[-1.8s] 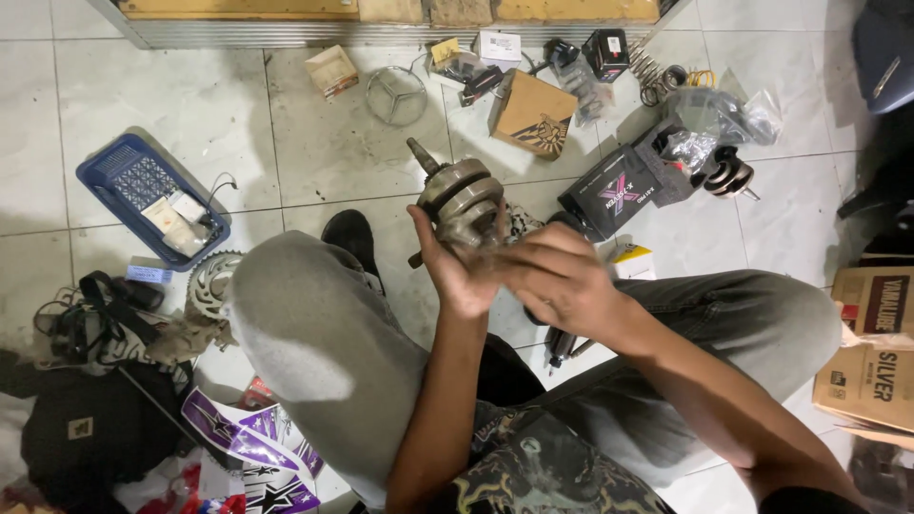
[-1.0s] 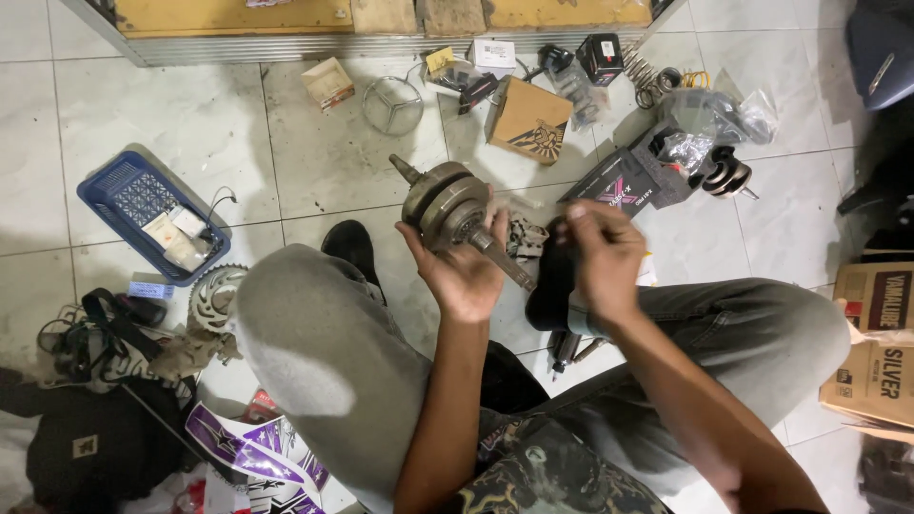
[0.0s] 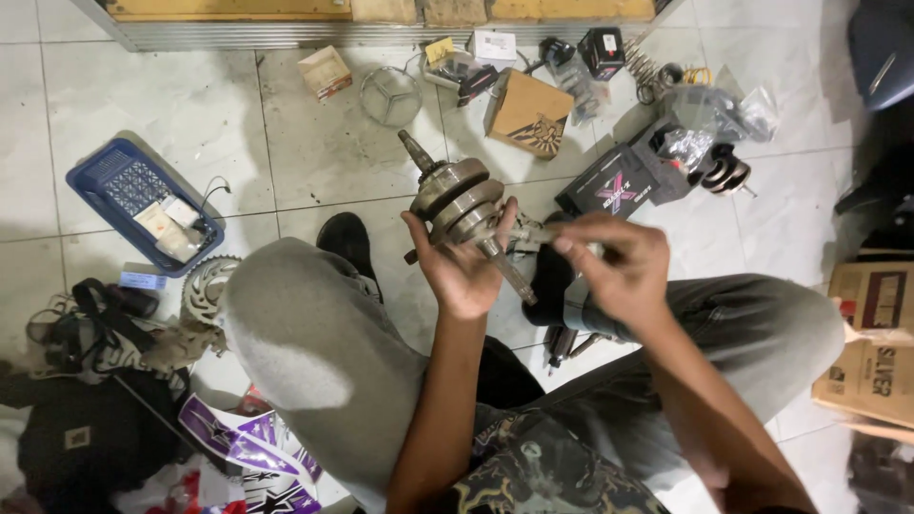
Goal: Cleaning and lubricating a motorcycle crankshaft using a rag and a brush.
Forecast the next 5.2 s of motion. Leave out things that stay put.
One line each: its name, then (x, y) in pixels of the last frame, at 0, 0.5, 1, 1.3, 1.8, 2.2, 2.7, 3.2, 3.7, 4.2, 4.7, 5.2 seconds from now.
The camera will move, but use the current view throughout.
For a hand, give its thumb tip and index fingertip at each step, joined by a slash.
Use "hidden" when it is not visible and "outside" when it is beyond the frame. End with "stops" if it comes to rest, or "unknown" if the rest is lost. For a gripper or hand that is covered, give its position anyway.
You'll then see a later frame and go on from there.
steel crankshaft with connecting rod: (458, 203) (446, 203) (450, 205) (473, 213) (506, 226) (520, 240) (527, 248) (580, 244) (586, 222) (642, 167) (641, 183) (591, 215)
small thin paintbrush: (574, 237) (526, 268) (565, 222) (610, 200) (567, 256) (541, 281) hidden hidden hidden (686, 218) (618, 223) (596, 236)
left hand: (400, 217)/(452, 177) (394, 219)/(434, 179) (390, 218)/(461, 170) (419, 223)/(458, 180) (431, 219)/(475, 187) (452, 218)/(496, 199) (484, 226)/(518, 205) (617, 271)/(603, 193) (689, 171)/(652, 201) (681, 118)/(655, 175) (688, 94)/(685, 134) (639, 88)/(625, 150)
right hand: (561, 240)/(559, 233) (533, 274)/(528, 268) (580, 242)/(577, 238) (620, 227)/(618, 223) (573, 262)/(571, 251) (545, 288)/(543, 276) (558, 223)/(541, 219) (575, 232)/(553, 214) (571, 199)/(559, 205) (841, 201)/(797, 198) (726, 214)/(710, 208) (677, 242)/(671, 225)

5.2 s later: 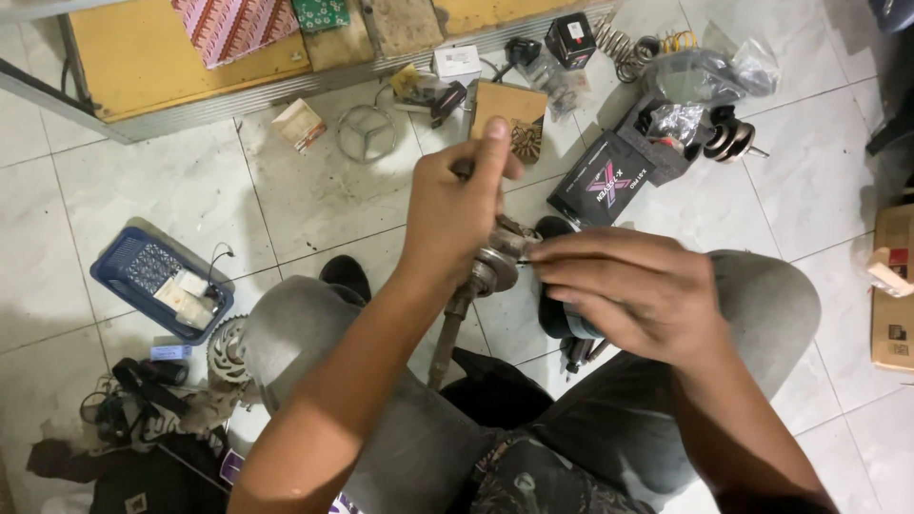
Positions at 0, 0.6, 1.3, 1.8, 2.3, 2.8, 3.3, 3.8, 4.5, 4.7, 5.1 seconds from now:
steel crankshaft with connecting rod: (490, 260) (494, 225) (480, 236) (497, 250) (547, 260) (485, 279) (408, 273) (444, 275) (434, 297) (433, 296) (462, 263)
small thin paintbrush: (540, 258) (577, 215) (557, 253) (511, 332) (505, 365) (501, 355) (496, 344) (496, 344) hidden hidden hidden
white rag with dark stripes: (517, 237) (517, 237) (517, 237) (517, 237) (517, 237) (517, 237) (497, 256) (533, 143) (437, 298) (423, 281) (410, 314)
left hand: (501, 131)/(519, 185) (515, 160)/(534, 200) (475, 138)/(504, 173) (462, 149)/(494, 187) (552, 322)/(512, 176) (459, 321)/(489, 240) (352, 300)/(418, 240) (419, 316)/(441, 242) (458, 347)/(424, 248) (453, 351)/(411, 249) (442, 284)/(433, 244)
right hand: (555, 287)/(548, 270) (591, 214)/(577, 213) (572, 250)/(558, 247) (557, 216)/(484, 226) (622, 296)/(534, 244) (558, 246)/(528, 225) (488, 274)/(497, 275) (560, 127)/(536, 115) (513, 328)/(491, 301) (502, 303)/(485, 282) (440, 367)/(417, 322)

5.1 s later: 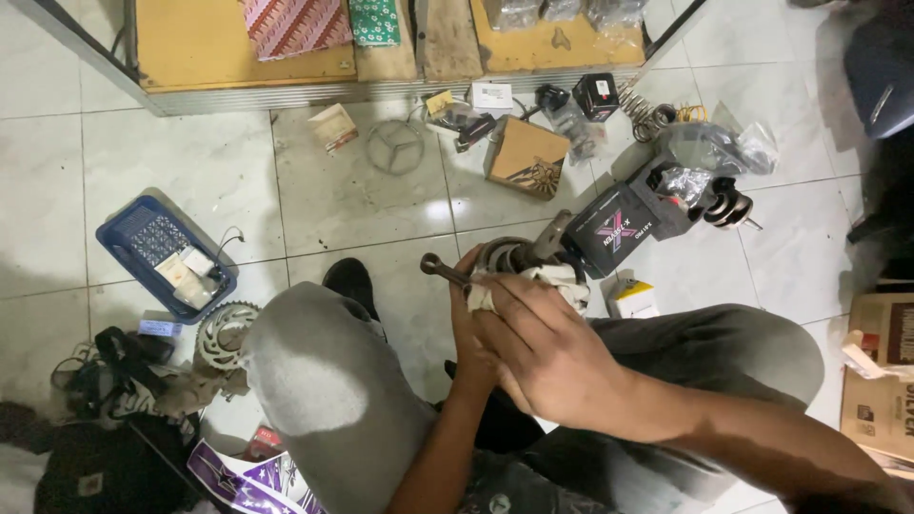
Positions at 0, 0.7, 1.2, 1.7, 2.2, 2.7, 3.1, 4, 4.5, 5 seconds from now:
steel crankshaft with connecting rod: (511, 267) (522, 304) (587, 367) (553, 317) (511, 306) (536, 299) (510, 283) (509, 316) (523, 324) (574, 326)
white rag with dark stripes: (540, 290) (579, 258) (541, 314) (542, 263) (554, 253) (645, 197) (552, 325) (616, 226) (602, 249) (690, 187)
left hand: (497, 283)/(478, 246) (545, 373)/(499, 259) (575, 422)/(560, 300) (563, 380)/(536, 269) (552, 334)/(497, 256) (561, 341)/(510, 257) (545, 331)/(473, 252) (477, 333)/(518, 298) (501, 344)/(507, 294) (567, 381)/(545, 293)
right hand: (500, 361)/(488, 311) (596, 283)/(588, 256) (566, 351)/(544, 345) (582, 277)/(556, 262) (570, 283)/(556, 258) (678, 150)/(663, 198) (561, 242)/(517, 256) (570, 356)/(584, 286) (633, 260)/(592, 228) (775, 149)/(734, 135)

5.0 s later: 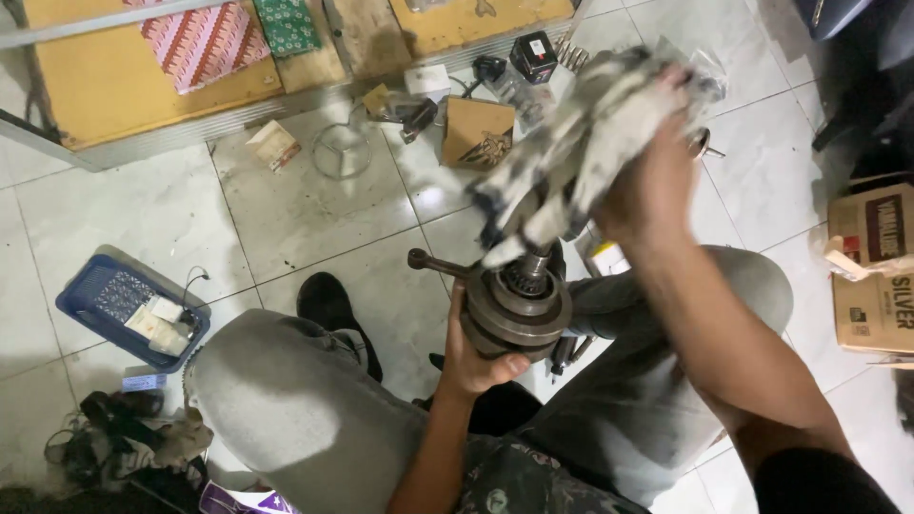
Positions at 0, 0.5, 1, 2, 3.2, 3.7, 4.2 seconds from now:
steel crankshaft with connecting rod: (517, 303) (449, 289) (478, 304) (452, 309) (485, 322) (453, 295) (477, 288)
white rag with dark stripes: (586, 146) (465, 310) (509, 265) (499, 263) (448, 262) (475, 303) (477, 286)
left hand: (514, 359)/(488, 275) (472, 342)/(445, 278) (478, 353)/(456, 275) (458, 358)/(418, 280) (479, 377)/(463, 280) (495, 313)/(439, 271) (474, 321)/(463, 297)
right hand: (669, 91)/(630, 84) (493, 331)/(465, 284) (511, 253)/(505, 272) (502, 293)/(494, 271) (535, 306)/(487, 271) (491, 366)/(474, 329) (460, 362)/(440, 293)

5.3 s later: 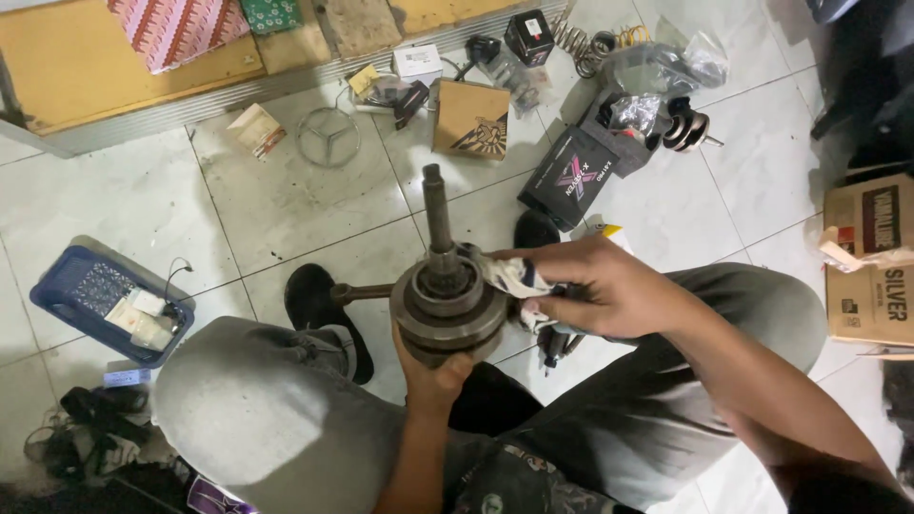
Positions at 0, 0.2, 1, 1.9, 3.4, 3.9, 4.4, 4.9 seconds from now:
steel crankshaft with connecting rod: (447, 307) (427, 304) (431, 294) (423, 288) (462, 278) (476, 294) (424, 298) (440, 294)
white rag with dark stripes: (514, 283) (605, 224) (479, 324) (503, 270) hidden hidden (451, 272) (464, 270)
left hand: (465, 360)/(433, 281) (432, 356)/(423, 283) (449, 311)/(403, 270) (473, 305)/(387, 266) (496, 306)/(391, 245) (444, 285)/(442, 248) (369, 290)/(401, 261) (377, 282)/(403, 285)
right hand: (540, 318)/(507, 276) (630, 186)/(593, 170) (479, 366)/(472, 329) (534, 255)/(516, 270) (492, 237)/(458, 244) (492, 227)/(459, 255) (450, 345)/(444, 295) (467, 309)/(459, 264)

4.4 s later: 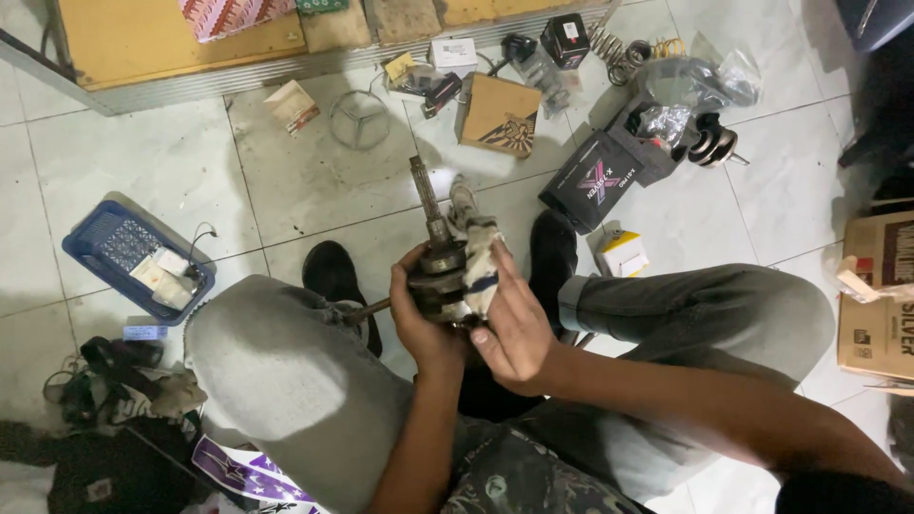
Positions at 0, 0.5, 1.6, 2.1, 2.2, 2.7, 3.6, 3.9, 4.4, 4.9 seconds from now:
steel crankshaft with connecting rod: (446, 283) (461, 281) (468, 310) (479, 300) (488, 294) (506, 260) (467, 294) (469, 294) (469, 295) (480, 297)
white rag with dark stripes: (477, 257) (489, 258) (478, 260) (465, 256) (474, 249) (511, 209) (482, 233) (488, 247) (522, 271) (528, 258)
left hand: (393, 270)/(426, 245) (400, 263)/(426, 269) (392, 254)/(429, 245) (402, 246)/(439, 219) (413, 245)/(442, 216) (569, 313)/(460, 230) (397, 287)/(489, 255) (403, 280)/(503, 258) (407, 279)/(494, 255) (425, 273)/(510, 261)
right hand: (470, 329)/(469, 279) (489, 296)/(484, 252) (516, 264)/(481, 268) (500, 250)/(479, 262) (506, 243)/(482, 256) (564, 211)/(533, 231) (527, 263)/(496, 240) (533, 270)/(508, 257) (529, 272)/(512, 248) (549, 278)/(543, 254)

